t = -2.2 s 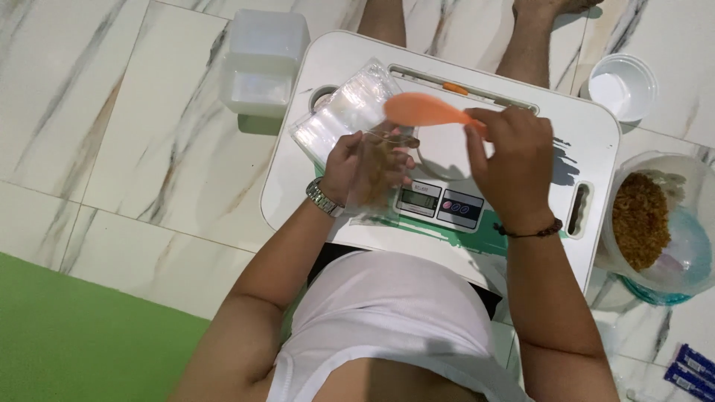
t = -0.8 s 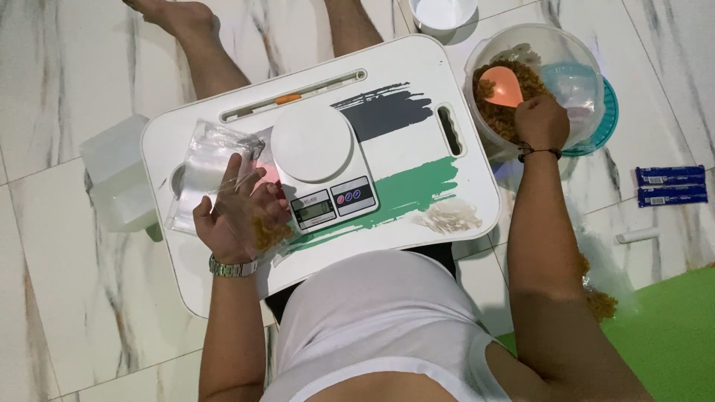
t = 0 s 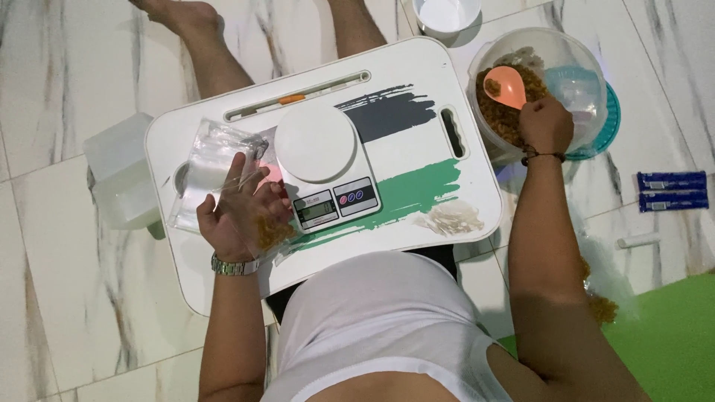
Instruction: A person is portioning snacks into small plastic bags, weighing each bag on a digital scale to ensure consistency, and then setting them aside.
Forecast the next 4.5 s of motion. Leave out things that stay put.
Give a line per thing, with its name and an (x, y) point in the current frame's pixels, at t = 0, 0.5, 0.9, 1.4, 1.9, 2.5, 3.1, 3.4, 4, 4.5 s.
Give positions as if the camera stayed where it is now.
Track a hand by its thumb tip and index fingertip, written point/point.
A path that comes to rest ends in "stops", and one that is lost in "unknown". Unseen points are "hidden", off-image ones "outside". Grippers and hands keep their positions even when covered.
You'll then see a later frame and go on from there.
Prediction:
orange plastic spoon: (508, 89) (467, 57) (249, 124) (239, 137) (528, 64) (504, 125) (507, 146) stops
small clear plastic bag: (267, 212) (264, 219) (259, 218) (256, 216) (258, 217) (267, 210) (269, 209) (259, 201) (274, 175) (281, 175)
left hand: (208, 198)/(241, 154) (223, 194)/(249, 157) (222, 195)/(250, 153) (209, 193)/(246, 152) (204, 196)/(237, 153) (201, 187)/(238, 144) (218, 183)/(239, 156) (206, 193)/(227, 154) (284, 196)/(284, 186) (281, 195)/(284, 190)
right hand: (541, 102)/(536, 121) (513, 71)/(514, 72) (313, 113)/(310, 107) (297, 119)/(287, 112) (549, 99)/(552, 80) (513, 117)/(523, 135) (321, 129)/(310, 119) (279, 215)/(274, 196) (280, 194)/(285, 188) (279, 195)/(281, 182)

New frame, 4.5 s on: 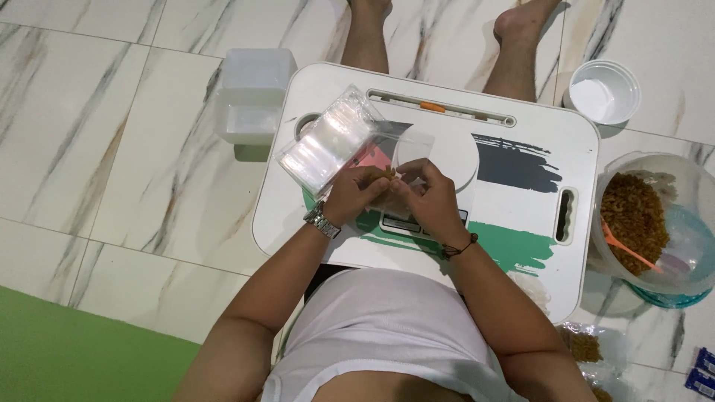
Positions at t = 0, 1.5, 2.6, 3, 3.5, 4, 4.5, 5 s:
small clear plastic bag: (400, 165) (399, 159) (393, 173) (429, 150) (446, 155) (444, 156) (443, 156) (453, 159)
left hand: (388, 183)/(387, 179) (391, 177)/(384, 151) (387, 176)/(385, 162) (364, 160)/(374, 141) (363, 163)/(373, 155) (367, 166)/(376, 162) stops
right hand: (395, 183)/(399, 172) (432, 158)/(430, 143) (413, 177)/(421, 146) (459, 152)/(466, 123) (482, 145)/(508, 126) (481, 144)/(497, 128) (482, 146)/(497, 131) (482, 153)/(491, 145)

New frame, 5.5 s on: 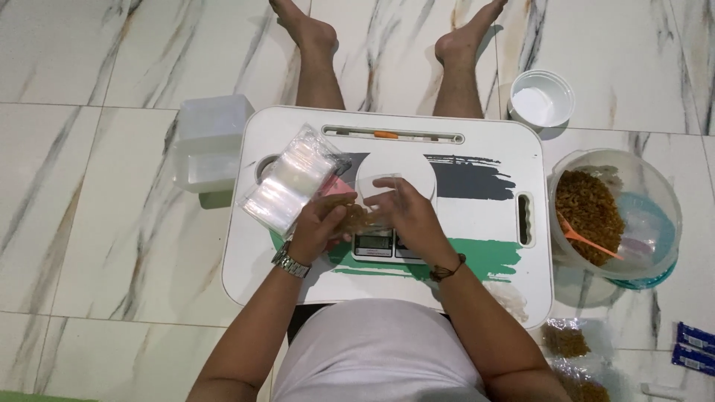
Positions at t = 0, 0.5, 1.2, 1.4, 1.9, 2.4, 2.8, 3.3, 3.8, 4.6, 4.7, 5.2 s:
small clear plastic bag: (366, 211) (367, 209) (625, 236) outside (586, 330) (574, 328) (570, 335) stops
stack of clear plastic bags: (294, 179) (294, 179) (294, 179) (294, 179) (294, 179) (294, 179) (294, 179) (301, 157) (307, 155) (352, 183) stops
left hand: (341, 208)/(352, 199) (344, 209)/(351, 197) (311, 190)/(321, 182) (312, 197)/(320, 183) (305, 197)/(317, 184) (302, 202)/(318, 187) (309, 198)/(313, 190) (337, 180)/(286, 154) (330, 177)/(286, 150) (364, 202)/(342, 181) stops
right hand: (384, 197)/(378, 185) (392, 208)/(377, 189) (609, 230)/(614, 212) outside (590, 335)/(582, 319) (592, 338)/(584, 323) (673, 306)/(692, 303) (535, 129)/(551, 111) (395, 154)/(393, 147) (376, 184)/(388, 181) stops

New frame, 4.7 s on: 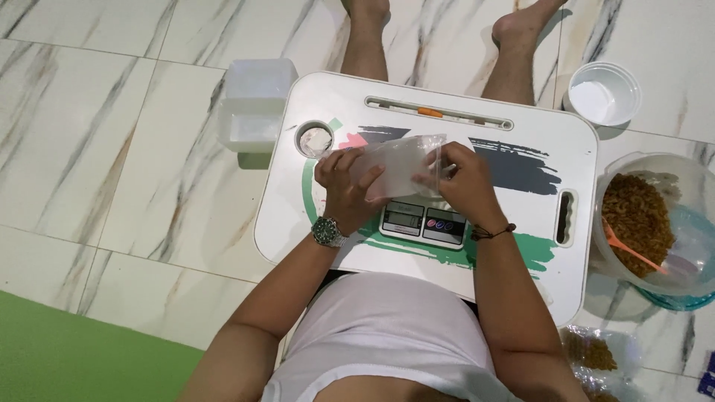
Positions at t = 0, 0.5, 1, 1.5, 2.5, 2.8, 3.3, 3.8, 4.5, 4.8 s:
stack of clear plastic bags: (394, 168) (396, 166) (396, 164) (375, 145) (337, 145) stops
small clear plastic bag: hidden hidden hidden (470, 128) (383, 156) (383, 155) (379, 161) (379, 169) (381, 161) (380, 162)
left hand: (403, 187)/(385, 163) (398, 187)/(385, 163) (400, 184)/(384, 162) (389, 167)/(359, 147) (389, 192)/(378, 187) (379, 186)/(379, 182) (375, 181)/(381, 184) (378, 182)/(375, 190) (384, 183)/(376, 192) (375, 181)/(376, 189)
right hand: (415, 178)/(431, 168) (416, 173)/(429, 168) (421, 162)/(431, 161) (506, 130)/(502, 118) (393, 189)/(380, 170) (391, 186)/(381, 165) (385, 189)/(381, 168) (389, 185)/(394, 191) (388, 187)/(390, 189) (385, 185)/(388, 186)

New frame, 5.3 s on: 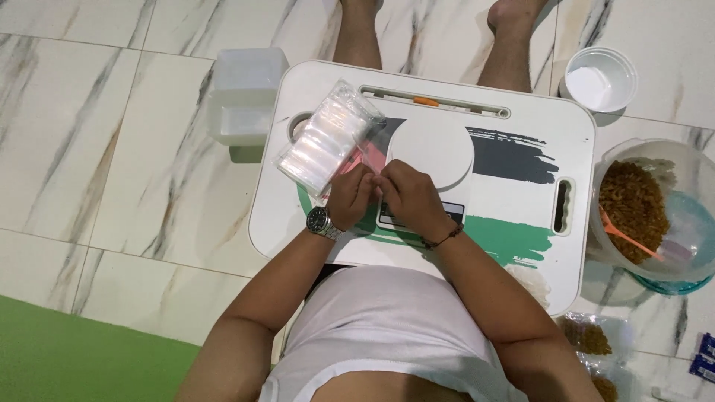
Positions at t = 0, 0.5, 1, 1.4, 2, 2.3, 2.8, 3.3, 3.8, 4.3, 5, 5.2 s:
small clear plastic bag: (369, 161) (363, 165) (373, 173) (376, 175) (383, 168) (384, 176) (391, 178) (393, 182) stops
left hand: (368, 173)/(374, 188) (365, 169)/(364, 187) (404, 190)/(372, 142) (399, 182)/(383, 151) (387, 167)/(378, 145) (382, 163)/(373, 138) (366, 158)/(363, 139) (406, 187)/(392, 151) (405, 196)/(400, 162) (401, 185)/(402, 166) (401, 186)/(398, 159) (400, 193)/(392, 166)
right hand: (378, 176)/(385, 183) (378, 170)/(390, 188) (393, 170)/(395, 175) (389, 177)/(386, 173) (397, 185)/(399, 151) (396, 189)/(398, 155) (404, 196)/(409, 160) (397, 196)/(401, 165) (388, 194)/(394, 167) (387, 199)/(396, 168) (382, 199)/(389, 179) (385, 200)/(389, 172)

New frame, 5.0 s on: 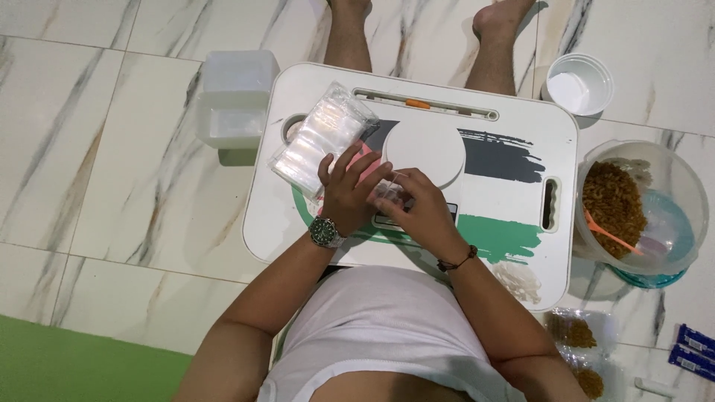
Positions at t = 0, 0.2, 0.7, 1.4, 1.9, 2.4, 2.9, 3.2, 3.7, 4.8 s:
orange plastic spoon: (602, 231) (602, 231) (602, 231) (602, 231) (607, 208) (610, 194) (604, 184) (606, 180) (608, 179) (390, 129)
small clear plastic bag: (387, 191) (388, 190) (387, 186) (331, 181) (350, 183) (343, 179) (339, 178) (340, 178) (339, 176) (364, 181)
left hand: (395, 188)/(392, 161) (394, 195)/(386, 168) (394, 197)/(389, 161) (299, 176)/(303, 134) (384, 197)/(382, 192) (300, 169)/(326, 135) (296, 171)/(319, 133) (299, 170)/(320, 133) (298, 170)/(319, 131) (339, 160)/(375, 140)
right hand: (377, 202)/(383, 181) (379, 202)/(383, 174) (382, 199)/(389, 175) (542, 166)/(549, 152) (573, 193)/(608, 188) (614, 183)/(603, 210) (608, 199)/(595, 213) (617, 196)/(599, 205) (619, 199)/(599, 211) (435, 140)/(428, 130)

